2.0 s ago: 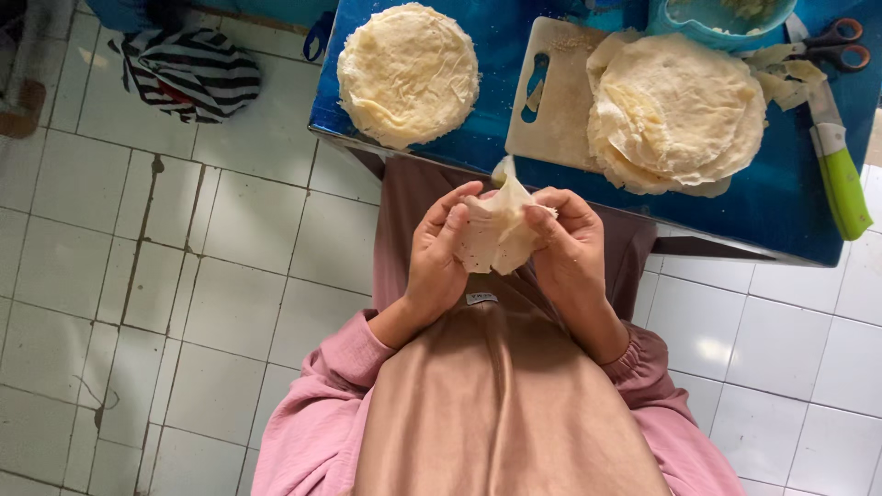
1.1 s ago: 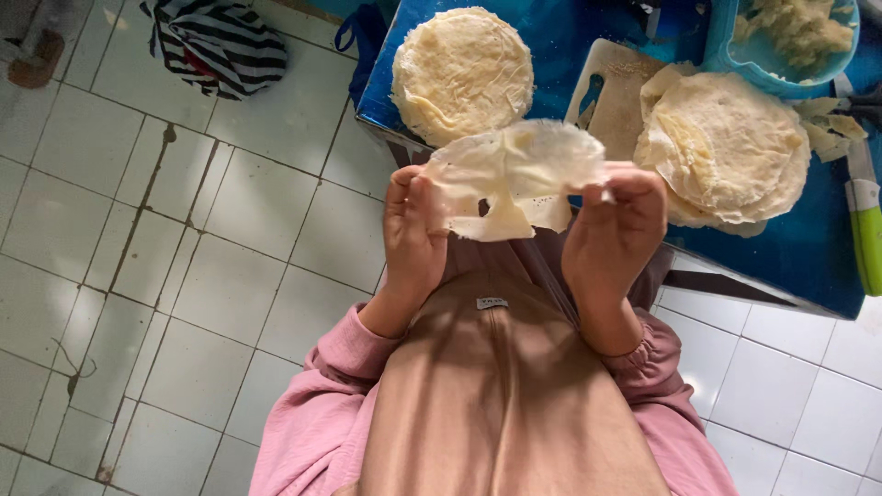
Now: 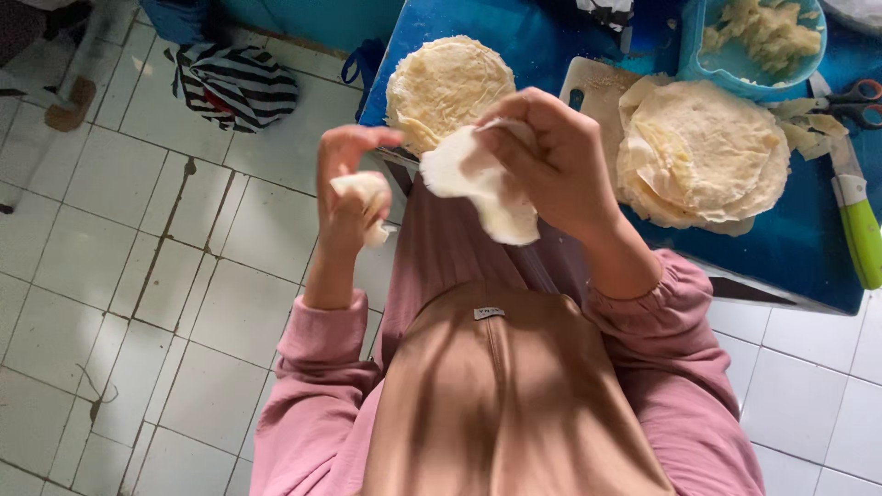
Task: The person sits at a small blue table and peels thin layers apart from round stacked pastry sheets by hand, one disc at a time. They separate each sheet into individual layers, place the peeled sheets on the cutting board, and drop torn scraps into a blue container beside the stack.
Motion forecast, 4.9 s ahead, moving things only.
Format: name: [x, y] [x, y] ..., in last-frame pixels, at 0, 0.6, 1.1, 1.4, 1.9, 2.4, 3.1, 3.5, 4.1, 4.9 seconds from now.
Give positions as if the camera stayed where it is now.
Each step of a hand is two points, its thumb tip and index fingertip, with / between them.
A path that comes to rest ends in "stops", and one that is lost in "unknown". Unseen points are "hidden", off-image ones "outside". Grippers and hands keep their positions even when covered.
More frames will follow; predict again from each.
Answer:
thin pale pastry sheet: [480, 179] [458, 48] [419, 44] [400, 15] [400, 15] [400, 15] hidden hidden hidden hidden
thin pale pastry sheet: [364, 201] [397, 98] [384, 50] [374, 31] [397, 35] [361, 37] [372, 108] [368, 73] stops
left hand: [354, 165]/[367, 160] [417, 40]/[419, 44] [401, 36]/[386, 27] outside [395, 14]/[397, 11] [348, 37]/[344, 35] [369, 123]/[369, 121] [369, 79]/[369, 76] [414, 91]/[424, 90] [397, 83]/[400, 71]
right hand: [490, 130]/[487, 119] outside [416, 14]/outside [382, 20]/[375, 18] [387, 19]/[390, 10] [372, 33]/[374, 35] [397, 125]/[395, 120] [434, 92]/[435, 88] [428, 91]/[425, 89] [452, 85]/[453, 86]

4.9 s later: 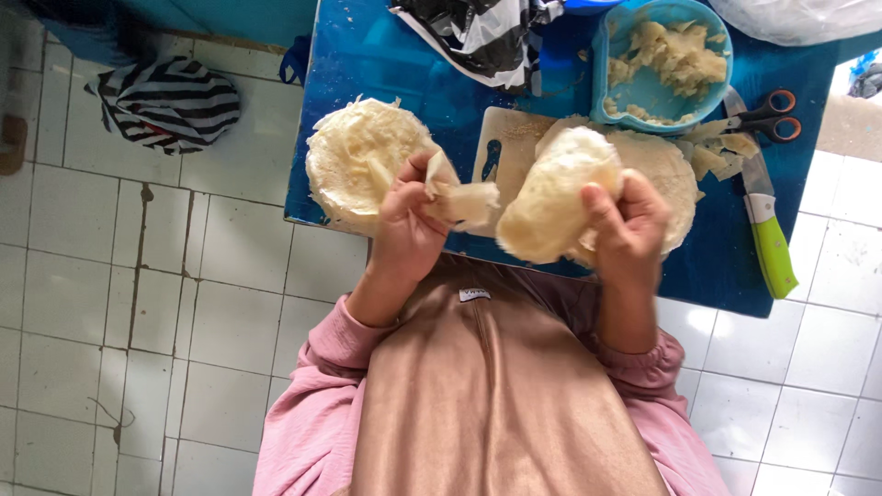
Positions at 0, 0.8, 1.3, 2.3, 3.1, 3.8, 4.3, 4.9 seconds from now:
thin pale pastry sheet: [460, 197] [407, 134] [354, 91] [373, 63] [380, 38] [378, 22] [393, 12] outside
thin pale pastry sheet: [558, 196] [644, 49] stops
left hand: [431, 185]/[435, 149] [376, 135]/[371, 113] [345, 116]/[343, 106] [370, 126]/[368, 120] [393, 139]/[386, 124] [384, 115]/[381, 98] [392, 94]/[382, 92] [553, 98]/[556, 72]
right hand: [593, 183]/[589, 178] [475, 111]/[468, 96] [409, 118]/[401, 108] [443, 113]/[425, 100] [437, 75]/[436, 66] [441, 86]/[435, 65] [443, 78]/[445, 69] [634, 80]/[643, 68]

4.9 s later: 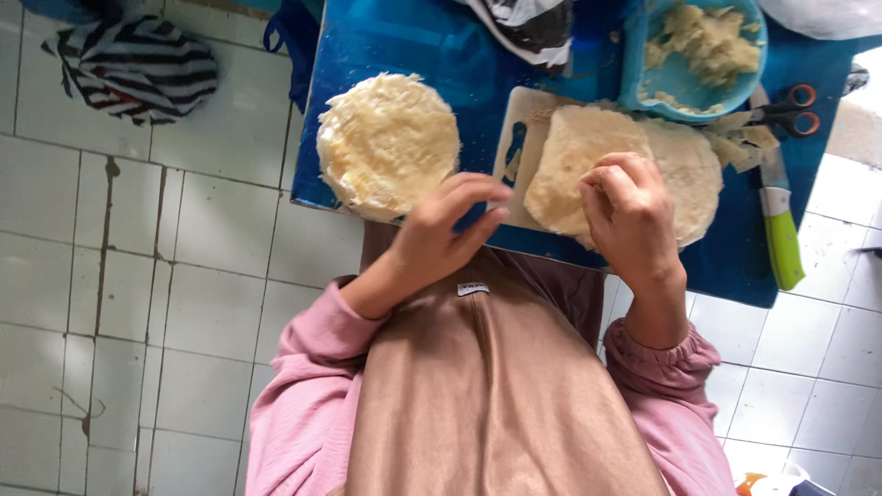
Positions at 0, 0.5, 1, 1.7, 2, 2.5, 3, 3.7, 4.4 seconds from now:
thin pale pastry sheet: [579, 163] [646, 157] [680, 192] [645, 183] [606, 178] [620, 169] [550, 132] [473, 200] [411, 123]
left hand: [500, 211]/[502, 193] [578, 189]/[574, 165] [657, 235]/[684, 166] [642, 166]/[621, 126] [604, 176]/[596, 169] [609, 195]/[607, 180] [456, 123]/[456, 115] [421, 218]/[444, 104] [348, 194]/[346, 170]
right hand: [575, 185]/[583, 177] [623, 225]/[628, 207] [687, 180]/[694, 164] [666, 187]/[657, 181] [628, 186]/[619, 184] [649, 199]/[656, 168] [719, 137]/[710, 116] [499, 176]/[490, 162] [443, 183]/[431, 176]

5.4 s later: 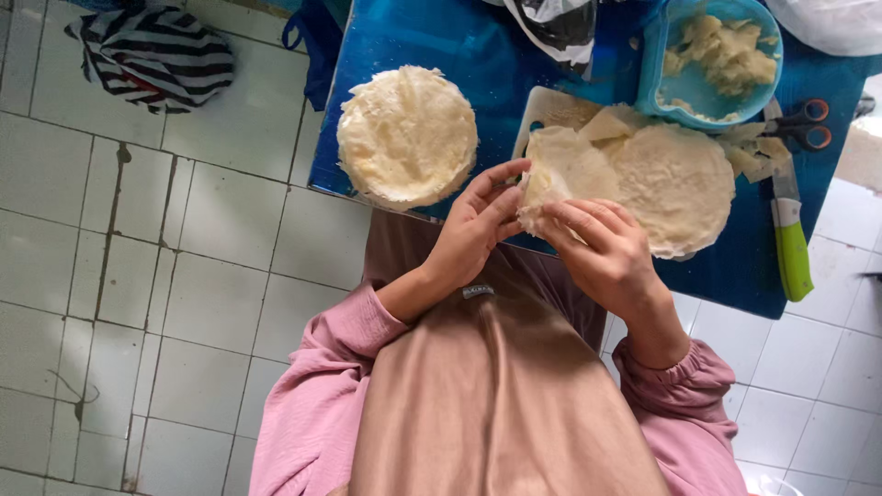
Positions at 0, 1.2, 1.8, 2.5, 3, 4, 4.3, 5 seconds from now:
thin pale pastry sheet: [562, 176] [547, 222] [509, 216] [495, 224] [454, 231] [402, 165] [391, 183] [387, 208]
thin yellowish pastry sheet: hidden hidden hidden [605, 223] [611, 236] [635, 251] stops
left hand: [516, 190]/[529, 165] [531, 217]/[536, 210] [505, 177]/[516, 168] [468, 186]/[484, 191] [423, 227]/[440, 224] [373, 231]/[370, 230] [357, 231]/[357, 228] [428, 346]/[438, 347]
right hand: [553, 234]/[542, 219] [595, 217]/[596, 210] [537, 235]/[539, 205] [658, 213]/[659, 199] [676, 223]/[676, 205] [438, 212]/[431, 219] [420, 226]/[414, 227] [582, 293]/[598, 290]

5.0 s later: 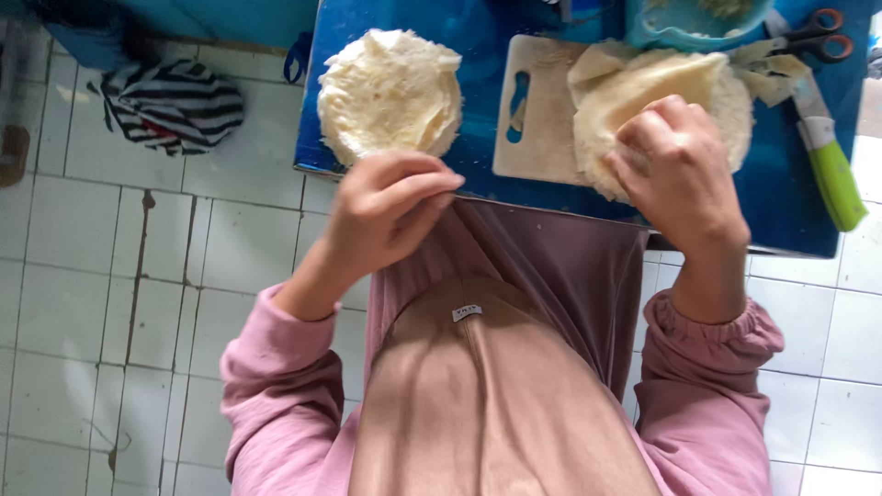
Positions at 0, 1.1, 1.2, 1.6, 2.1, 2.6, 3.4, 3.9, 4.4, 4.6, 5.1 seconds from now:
thin yellowish pastry sheet: [655, 99] [607, 129] [565, 185] [547, 148] [594, 171] [541, 212] [531, 223] [519, 257] [535, 258] [576, 336] [621, 485]
left hand: [443, 194]/[452, 181] [561, 183]/[579, 148] [551, 164]/[556, 130] [537, 125]/[530, 80] [578, 206]/[575, 168] [529, 216]/[526, 202] [524, 227]/[514, 214] [512, 257]/[516, 239] [533, 327]/[532, 313] [546, 360]/[538, 339] [494, 485]/outside
right hand: [609, 152]/[627, 143] [565, 195]/[596, 131] [574, 176]/[609, 116] [562, 190]/[582, 175] [635, 170]/[622, 175] [571, 229]/[578, 194] [547, 254]/[541, 244] [533, 261]/[544, 236] [546, 267]/[539, 260] [561, 319]/[558, 310] outside

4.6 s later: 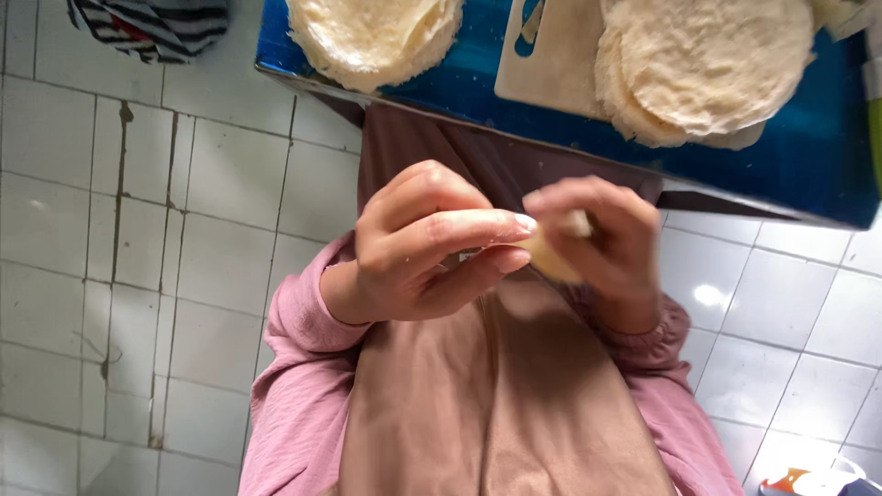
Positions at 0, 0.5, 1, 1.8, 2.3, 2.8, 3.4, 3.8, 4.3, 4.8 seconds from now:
thin yellowish pastry sheet: [554, 251] [575, 397] [637, 413] [664, 340] [681, 294] [575, 213] [560, 187] [511, 202] [524, 212] [532, 216]
left hand: [511, 257]/[503, 227] [437, 380]/[417, 439] [395, 346]/[362, 400] [423, 326]/[405, 303] [500, 212]/[422, 210] [541, 199]/[547, 176] [491, 181]/[483, 171] [496, 214]/[508, 205] [506, 202]/[520, 192] [536, 233]/[540, 214]
right hand: [540, 230]/[537, 220] [610, 439]/[682, 447] [696, 460]/[769, 470] unknown

